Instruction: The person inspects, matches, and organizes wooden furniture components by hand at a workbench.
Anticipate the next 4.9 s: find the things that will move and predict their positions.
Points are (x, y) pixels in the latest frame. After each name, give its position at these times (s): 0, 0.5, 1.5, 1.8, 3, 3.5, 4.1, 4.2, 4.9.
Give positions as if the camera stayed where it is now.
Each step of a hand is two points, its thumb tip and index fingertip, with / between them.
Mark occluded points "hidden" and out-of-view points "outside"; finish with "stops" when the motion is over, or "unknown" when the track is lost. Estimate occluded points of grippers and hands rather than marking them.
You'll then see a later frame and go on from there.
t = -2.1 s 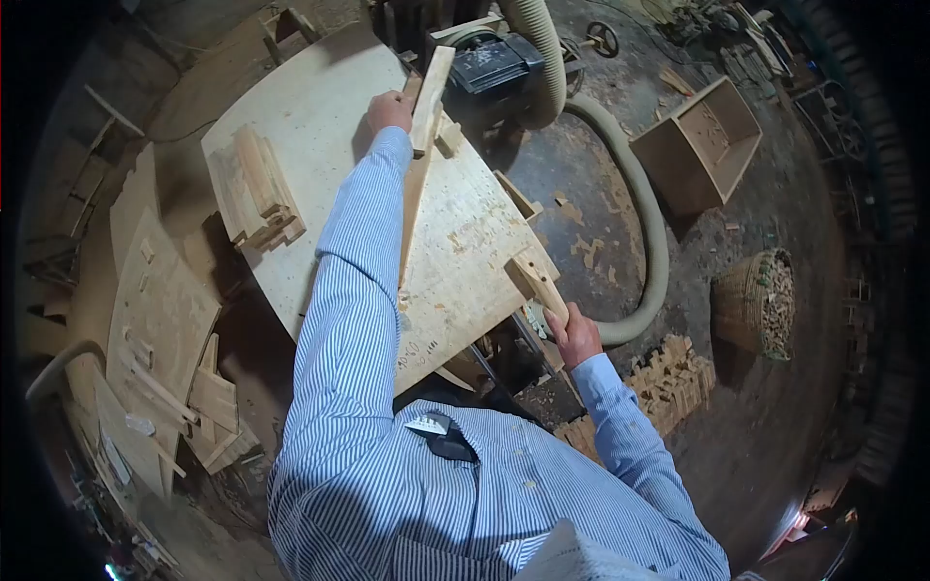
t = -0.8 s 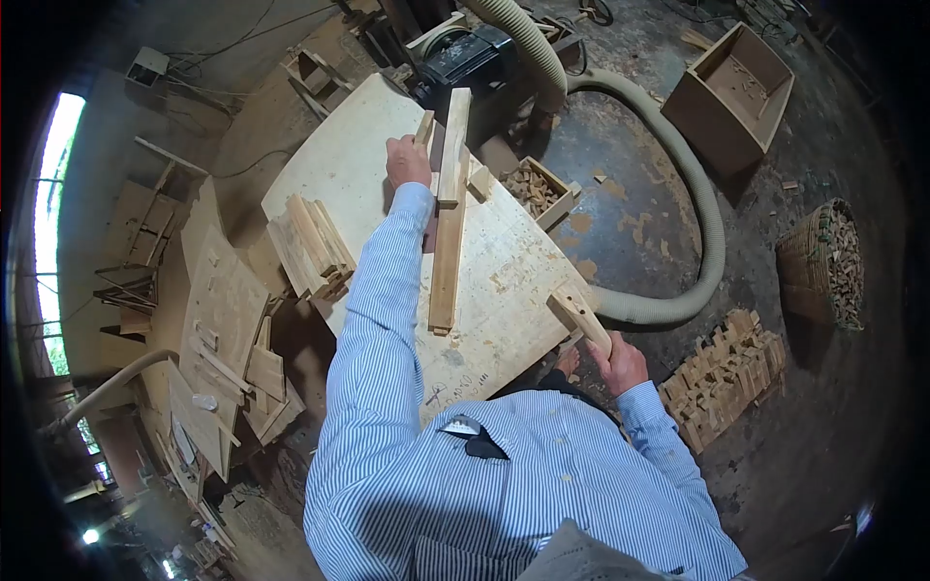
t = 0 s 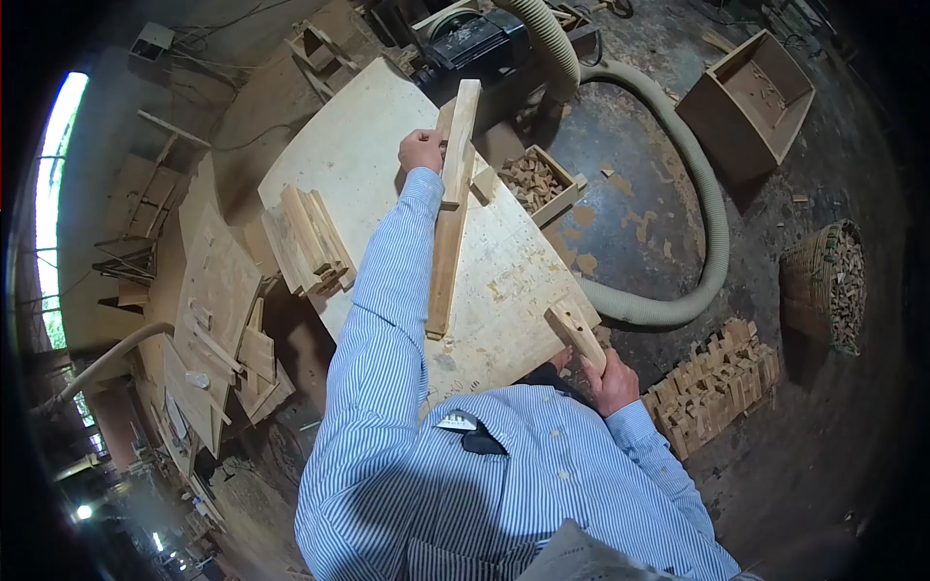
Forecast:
plywood sliding table with wooden handle and fence: (424, 232) (410, 229) (408, 226) (399, 216) (422, 250) (422, 250) (422, 250) (422, 250) (403, 223)
short wooden block: (445, 121) (426, 116) (415, 119) (408, 108) (524, 177) (488, 171) (490, 171) (496, 173) (458, 133)
left hand: (437, 133)/(438, 136) (420, 127)/(419, 132) (413, 122)/(410, 127) (407, 111)/(406, 115) (471, 233)/(462, 219) (493, 223)/(473, 188) (501, 216)/(483, 183) (503, 216)/(485, 183) (464, 169)/(448, 141)
right hand: (586, 362)/(602, 362) (565, 350)/(582, 352) (550, 327)/(567, 330) (540, 317)/(559, 321) (526, 188)/(531, 168) (485, 169)/(494, 157) (546, 214)/(562, 182) (593, 280)/(609, 241) (588, 362)/(600, 343)

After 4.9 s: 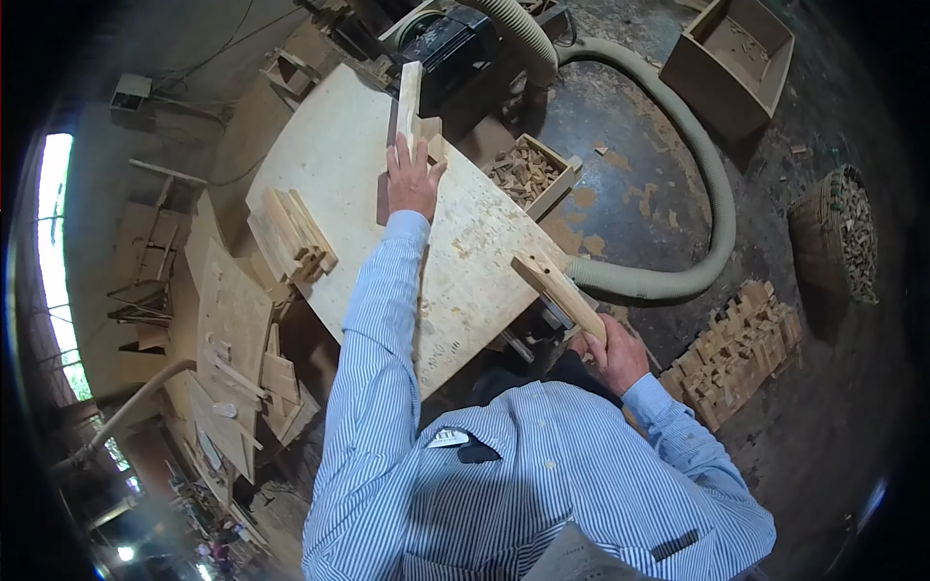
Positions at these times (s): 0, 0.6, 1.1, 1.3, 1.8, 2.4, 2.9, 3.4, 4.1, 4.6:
plywood sliding table with wooden handle and fence: (400, 225) (391, 215) (368, 198) (366, 193) (395, 234) (408, 229) (403, 228) (401, 227) (413, 219) (411, 218)
short wooden block: (430, 131) (414, 141) (378, 122) (374, 115) (424, 161) hidden hidden hidden hidden hidden
left hand: (442, 164)/(422, 140) (427, 167)/(406, 146) (390, 141)/(371, 126) (388, 135)/(370, 118) (442, 185)/(418, 163) (452, 141)/(429, 112) (444, 249)/(406, 233) (457, 242)/(425, 228) stops
right hand: (590, 338)/(601, 317) (567, 328)/(578, 312) (515, 281)/(530, 272) (515, 277)/(531, 269) (587, 349)/(598, 334) (588, 336)/(601, 320) (611, 337)/(622, 326) (624, 339)/(632, 320) stops

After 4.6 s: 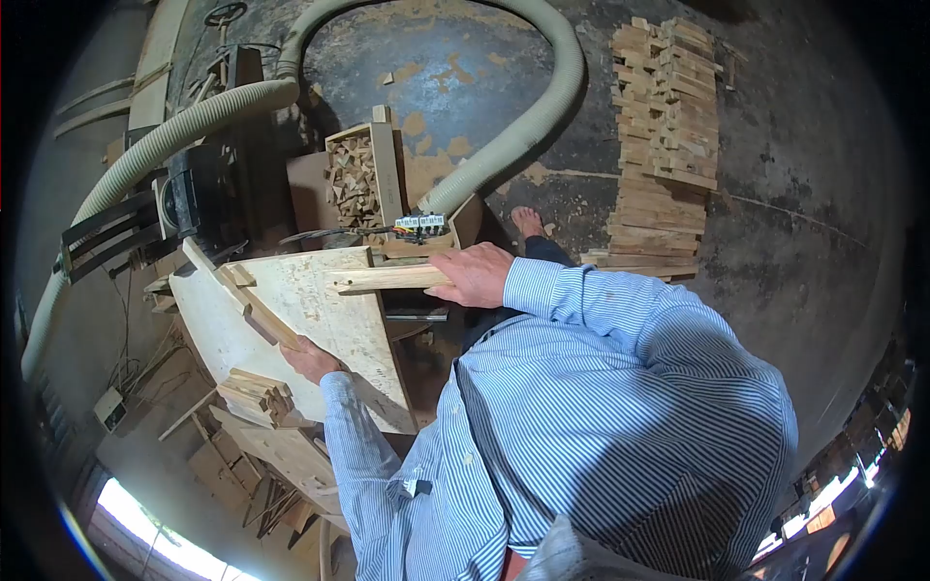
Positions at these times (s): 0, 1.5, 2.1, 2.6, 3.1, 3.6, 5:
plywood sliding table with wooden handle and fence: (291, 327) (310, 364) (313, 355) (311, 342) (313, 331) (309, 339) (279, 359)
flat wooden slat: hidden (267, 439) (275, 421) (278, 428) (275, 436) (272, 405) (224, 301)
left hand: (299, 335)/(281, 343) (281, 440)/(286, 435) (247, 426)/(246, 424) (258, 437)/(261, 433) (273, 440)/(274, 434) (277, 415)/(271, 404) (230, 312)/(227, 308)
right hand: (435, 291)/(445, 267) (442, 333)/(444, 309) (440, 335)/(445, 314) (434, 335)/(444, 318) (446, 335)/(457, 320) (439, 318)/(445, 299) (431, 323)/(441, 299)

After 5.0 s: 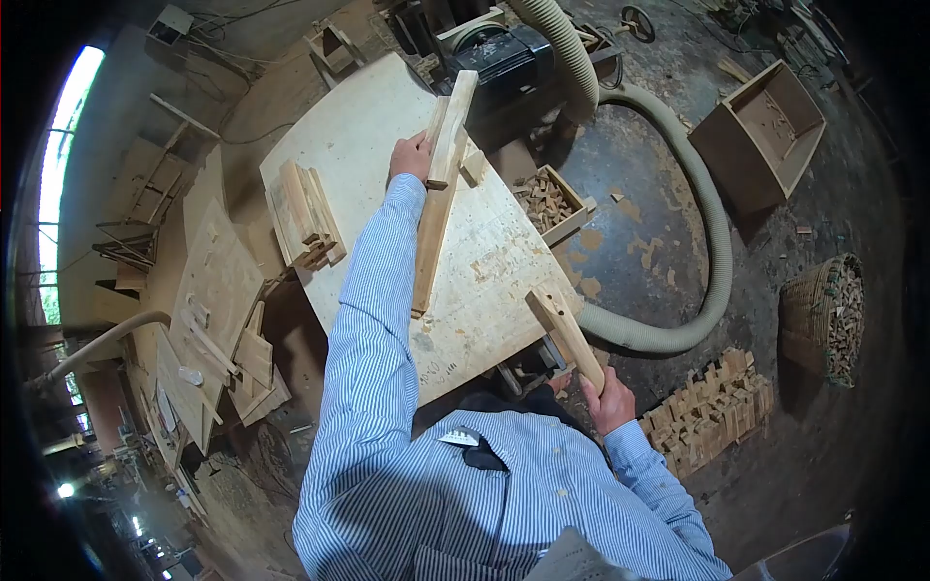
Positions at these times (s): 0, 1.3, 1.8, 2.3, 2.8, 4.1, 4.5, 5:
plywood sliding table with wooden handle and fence: (414, 225) (374, 207) (397, 222) (430, 261) (406, 243) (410, 229) (377, 189) (375, 198)
flat wooden slat: (436, 126) (408, 108) (426, 123) (451, 144) (436, 142) (440, 116) (411, 85) (407, 99)
left hand: (428, 137)/(424, 131) (404, 120)/(401, 114) (421, 138)/(416, 129) (445, 175)/(436, 161) (421, 173)/(411, 166) (435, 136)/(424, 127) (407, 101)/(400, 96) (405, 111)/(399, 104)
right hand: (584, 380)/(598, 373) (547, 339)/(563, 340) (591, 384)/(607, 382) (617, 417)/(630, 416) (604, 408)/(617, 405) (597, 391)/(611, 383) (561, 330)/(577, 324) (541, 324)/(558, 323)

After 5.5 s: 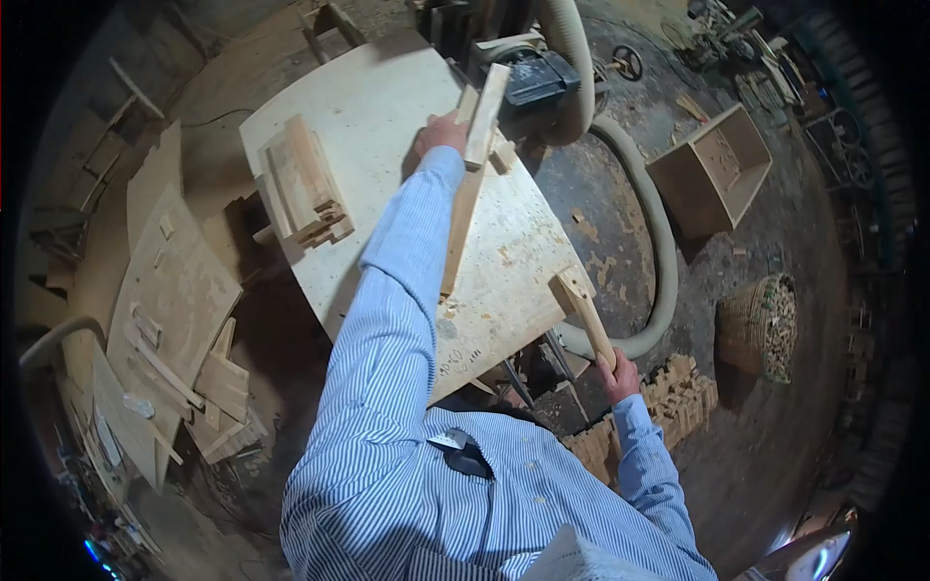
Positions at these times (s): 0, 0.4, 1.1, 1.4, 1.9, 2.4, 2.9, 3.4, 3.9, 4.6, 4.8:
plywood sliding table with wooden handle and fence: (410, 221) (430, 240) (451, 253) (453, 256) (438, 231) (419, 216) (421, 221) (428, 224) (459, 256) (461, 262) (466, 258)
flat wooden slat: (465, 107) (489, 143) (524, 148) (520, 140) (510, 112) (485, 95) (475, 95) (496, 100) (527, 143) (536, 155) (542, 150)
left hand: (467, 123)/(454, 113) (492, 162)/(477, 148) (516, 161)/(499, 151) (517, 161)/(503, 155) (502, 128)/(491, 123) (481, 108)/(472, 106) (473, 101)/(464, 101) (494, 109)/(484, 104) (527, 154)/(511, 143) (525, 167)/(510, 164) (534, 163)/(526, 165)
right hand: (598, 357)/(606, 357) (611, 393)/(616, 389) (650, 400)/(655, 395) (651, 404)/(656, 400) (644, 391)/(649, 387) (617, 358)/(624, 358) (617, 347)/(623, 350) (634, 364)/(637, 364) (649, 406)/(655, 403) stops

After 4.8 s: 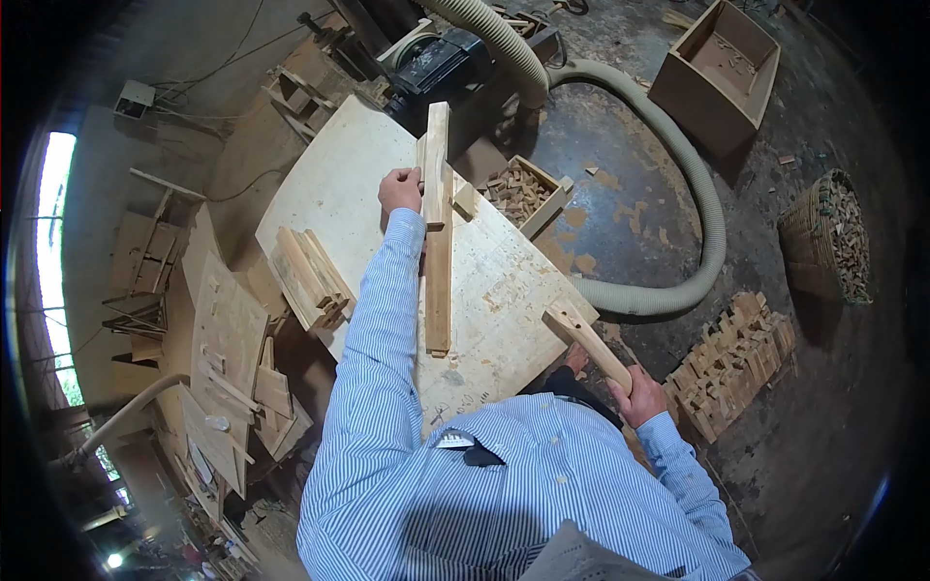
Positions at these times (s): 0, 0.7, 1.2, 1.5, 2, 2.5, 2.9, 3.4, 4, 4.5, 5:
plywood sliding table with wooden handle and fence: (414, 264) (402, 253) (385, 220) (382, 217) (388, 234) (411, 257) (402, 256) (394, 246) stops
flat wooden slat: (421, 155) (401, 135) (373, 110) (370, 117) (381, 124) (409, 150) (394, 159) (454, 244) (445, 152) (429, 159) (420, 156)
left hand: (416, 170)/(414, 174) (395, 145)/(396, 151) (367, 119)/(368, 123) (367, 118)/(366, 123) (378, 127)/(378, 131) (411, 156)/(407, 158) (390, 147)/(384, 146) (440, 243)/(447, 230) (402, 216)/(384, 203) (429, 203)/(403, 174) (440, 192)/(416, 165)
right hand: (610, 383)/(627, 378) (588, 365)/(603, 359) (536, 310)/(552, 307) (531, 305)/(550, 302) (550, 327)/(567, 326) (597, 371)/(612, 368) (588, 366)/(603, 361) (486, 290)/(470, 256) (436, 150)/(445, 134) (423, 158)/(434, 145) (446, 155)/(468, 136)

